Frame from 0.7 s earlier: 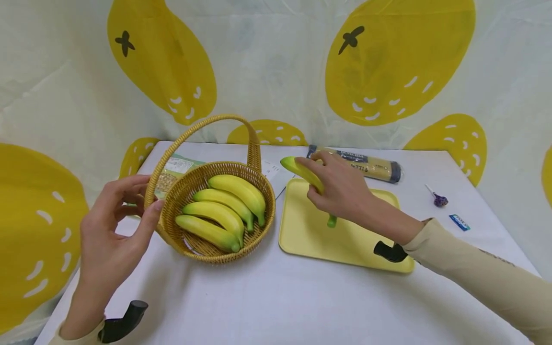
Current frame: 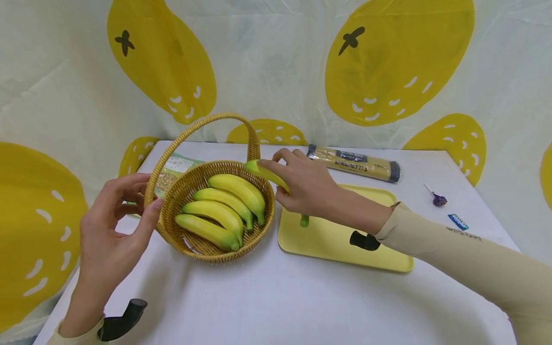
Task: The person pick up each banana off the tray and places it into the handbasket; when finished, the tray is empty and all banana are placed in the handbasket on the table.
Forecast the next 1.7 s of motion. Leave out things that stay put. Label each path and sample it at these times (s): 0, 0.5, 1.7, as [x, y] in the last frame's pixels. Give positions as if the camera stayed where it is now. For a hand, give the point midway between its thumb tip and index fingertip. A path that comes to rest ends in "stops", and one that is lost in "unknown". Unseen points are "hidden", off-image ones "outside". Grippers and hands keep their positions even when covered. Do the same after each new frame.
yellow banana: [283, 183] [248, 188] [243, 194]
right hand: [274, 176] [242, 182] [213, 196]

